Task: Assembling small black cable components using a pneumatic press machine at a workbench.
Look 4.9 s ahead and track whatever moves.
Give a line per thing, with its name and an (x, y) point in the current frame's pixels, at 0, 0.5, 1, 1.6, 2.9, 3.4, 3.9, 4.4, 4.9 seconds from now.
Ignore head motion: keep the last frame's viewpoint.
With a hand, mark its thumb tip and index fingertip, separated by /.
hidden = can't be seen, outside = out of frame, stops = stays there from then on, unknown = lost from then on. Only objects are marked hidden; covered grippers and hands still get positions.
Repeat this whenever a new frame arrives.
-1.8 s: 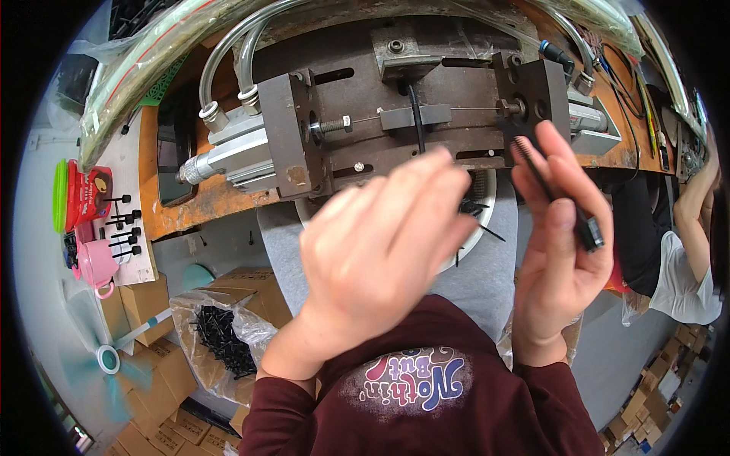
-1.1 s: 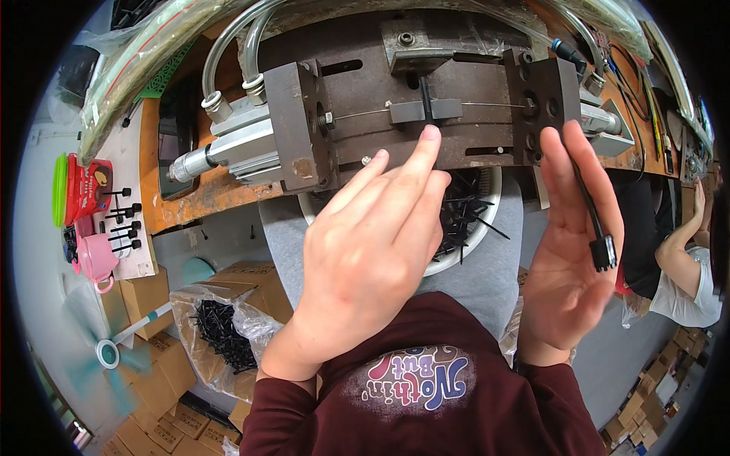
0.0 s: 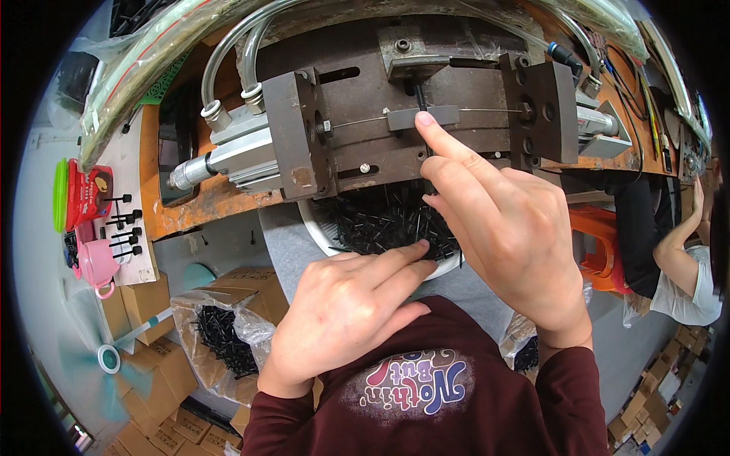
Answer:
black cable component with cylindrical head: (422, 106) (426, 148) hidden hidden hidden hidden hidden hidden hidden
black cable component with cylindrical head: hidden (491, 231) (481, 267) (473, 322) (484, 290) (425, 174) (423, 115) stops
left hand: (425, 312)/(425, 272) (413, 306)/(407, 277) (445, 290)/(454, 252) (442, 358)/(461, 339) (447, 348)/(454, 325) (426, 282)/(426, 250) (433, 207)/(432, 180) (428, 201)/(429, 175) (433, 209)/(436, 180)
right hand: (446, 201)/(443, 177) (495, 236)/(503, 217) (507, 261)/(503, 255) (531, 205)/(514, 214) (501, 253)/(483, 253) (590, 75)/(565, 39) outside outside outside

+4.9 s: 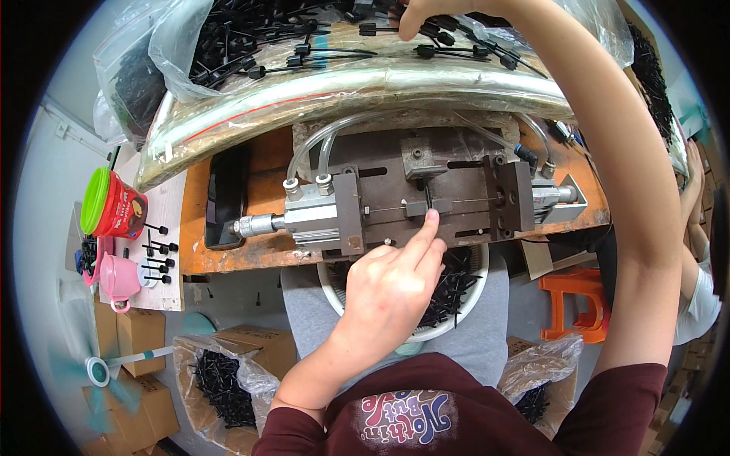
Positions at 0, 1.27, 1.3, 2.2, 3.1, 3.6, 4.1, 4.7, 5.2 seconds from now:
black cable component with cylindrical head: (429, 202) (428, 217) (429, 217) (432, 235) hidden hidden hidden hidden hidden
bunch of black cable components: (399, 17) (543, 232) (544, 234) (552, 246) (510, 268) (526, 260) (518, 268) (549, 262) (528, 286)
black cable component with cylindrical head: hidden hidden hidden (461, 291) (428, 222) hidden hidden hidden hidden
black cable component with cylindrical head: hidden hidden hidden hidden (496, 302) (428, 212) (429, 219) hidden hidden
left hand: (432, 271)/(435, 250) (434, 282)/(436, 256) (436, 280)/(437, 256) (453, 342)/(452, 311) (467, 321)/(481, 291) (432, 278)/(434, 257) (459, 302)/(472, 263) (434, 275)/(432, 253) (448, 288)/(447, 253)
right hand: (405, 38)/(420, 22) (524, 220)/(511, 218) (529, 221)/(511, 223) (558, 210)/(531, 229) (483, 262)/(485, 266) (512, 266)/(506, 256) (498, 278)/(502, 274) (527, 260)/(526, 233) (503, 292)/(507, 255)

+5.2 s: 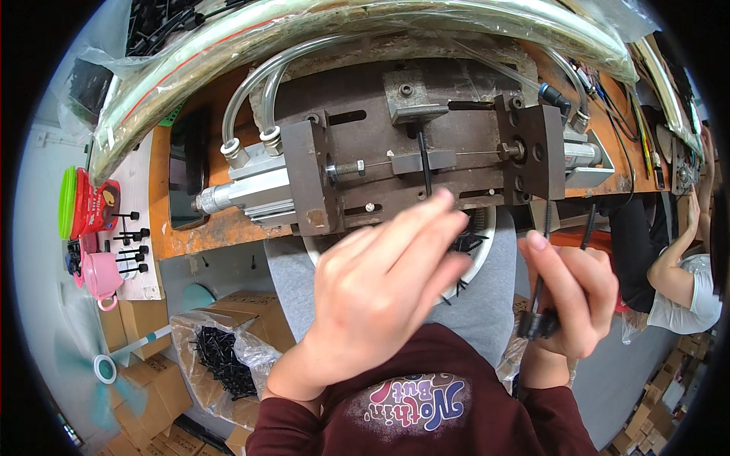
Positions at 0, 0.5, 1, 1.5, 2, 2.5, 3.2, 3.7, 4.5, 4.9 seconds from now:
black cable component with cylindrical head: hidden (559, 257) (509, 213) (423, 152) (424, 155) hidden hidden hidden hidden hidden
black cable component with cylindrical head: hidden hidden hidden outside outside outside (470, 201) (421, 154) hidden hidden
black cable component with cylindrical head: hidden hidden hidden hidden hidden hidden (404, 229) (341, 222) (424, 156) (424, 150)
left hand: (451, 267)/(451, 225) (435, 258)/(437, 229) (435, 252)/(438, 219) (215, 10)/outside (236, 3)/outside outside (392, 249)/(421, 196) (375, 287)/(336, 169) (437, 244)/(433, 220) (433, 237)/(429, 214)
right hand: (520, 274)/(532, 235) (480, 308)/(561, 210) (487, 269)/(502, 240) (451, 240)/(441, 219) (440, 241)/(440, 217) (433, 253)/(458, 191) (465, 272)/(474, 247) (437, 241)/(435, 218) outside outside

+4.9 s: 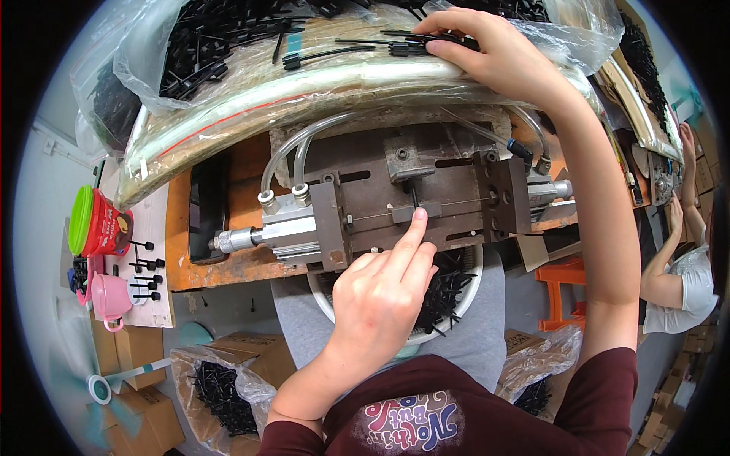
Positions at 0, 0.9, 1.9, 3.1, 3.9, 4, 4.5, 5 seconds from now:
bunch of black cable components: (439, 43) (455, 41) (468, 277) (523, 251) (525, 277) (527, 280) (521, 273) (488, 284)
black cable component with cylindrical head: hidden hidden (401, 275) (415, 205) hidden hidden hidden hidden
black cable component with cylindrical head: hidden hidden hidden hidden (461, 290) (455, 279) (415, 203) (419, 221)
left hand: (426, 273)/(421, 253) (464, 320)/(455, 270) (413, 290)/(425, 254) (427, 272)/(421, 254) (449, 323)/(448, 285) (447, 320)/(445, 283) (423, 274)/(423, 249) (465, 323)/(466, 305)
right hand: (429, 47)/(424, 30) (452, 45)/(432, 29) (462, 298)/(433, 272) (536, 265)/(514, 222) (479, 309)/(466, 270) (496, 299)/(483, 257) (510, 288)/(491, 239) (485, 299)/(474, 236)

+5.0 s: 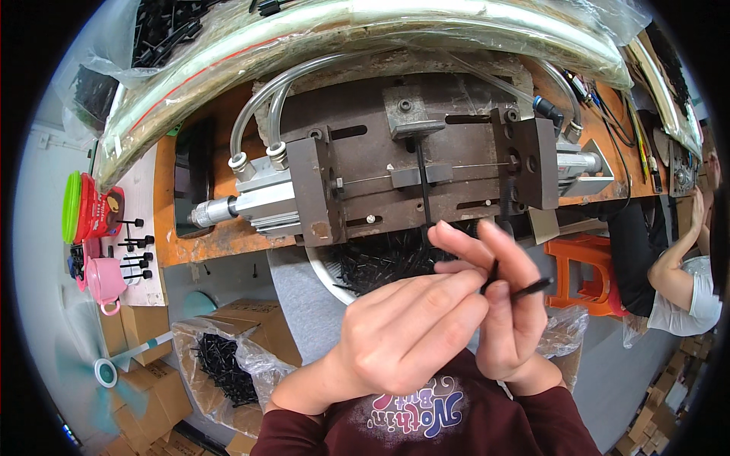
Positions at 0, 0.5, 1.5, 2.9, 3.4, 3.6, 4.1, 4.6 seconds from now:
black cable component with cylindrical head: hidden (409, 181) (420, 163) stops
black cable component with cylindrical head: hidden (556, 252) (512, 292) (502, 308) (498, 308) (498, 308) (491, 312) (488, 312)
left hand: (474, 310)/(478, 294) (422, 266)/(430, 234) (425, 247)/(425, 223) stops
right hand: (501, 289)/(492, 210) (538, 249)/(506, 229) (479, 295)/(482, 280) (458, 304)/(468, 288) (456, 303)/(465, 289) (454, 303)/(463, 290) (448, 306)/(455, 292) (446, 307)/(452, 293)

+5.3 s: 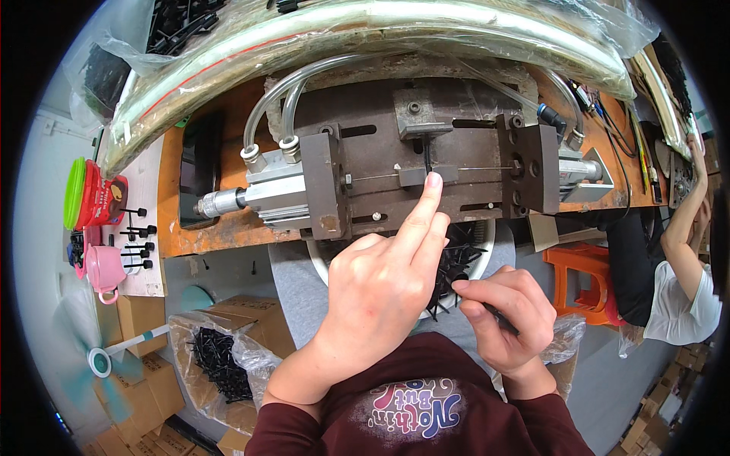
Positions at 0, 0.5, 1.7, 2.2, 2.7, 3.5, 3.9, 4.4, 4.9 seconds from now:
black cable component with cylindrical head: (488, 308) (485, 275) (431, 168) (426, 167) hidden hidden hidden hidden hidden
black cable component with cylindrical head: hidden hidden outside outside (396, 38) (425, 165) (428, 161) hidden hidden
black cable component with cylindrical head: outside outside outside outside outside outside (356, 109) (419, 174) (431, 167)
bunch of black cable components: hidden hidden hidden hidden hidden hidden outside outside (470, 47)
left hand: (435, 245)/(434, 220) (430, 243)/(429, 221) (431, 253)/(432, 229) (433, 251)/(432, 228) (417, 263)/(412, 217) (300, 21)/outside (345, 203)/(354, 141) (429, 261)/(430, 234) (433, 248)/(435, 221)
right hand: (447, 303)/(459, 286) (461, 274)/(486, 292) outside outside (456, 1)/outside (439, 243)/(440, 229) (439, 232)/(452, 212) outside (515, 60)/(482, 27)

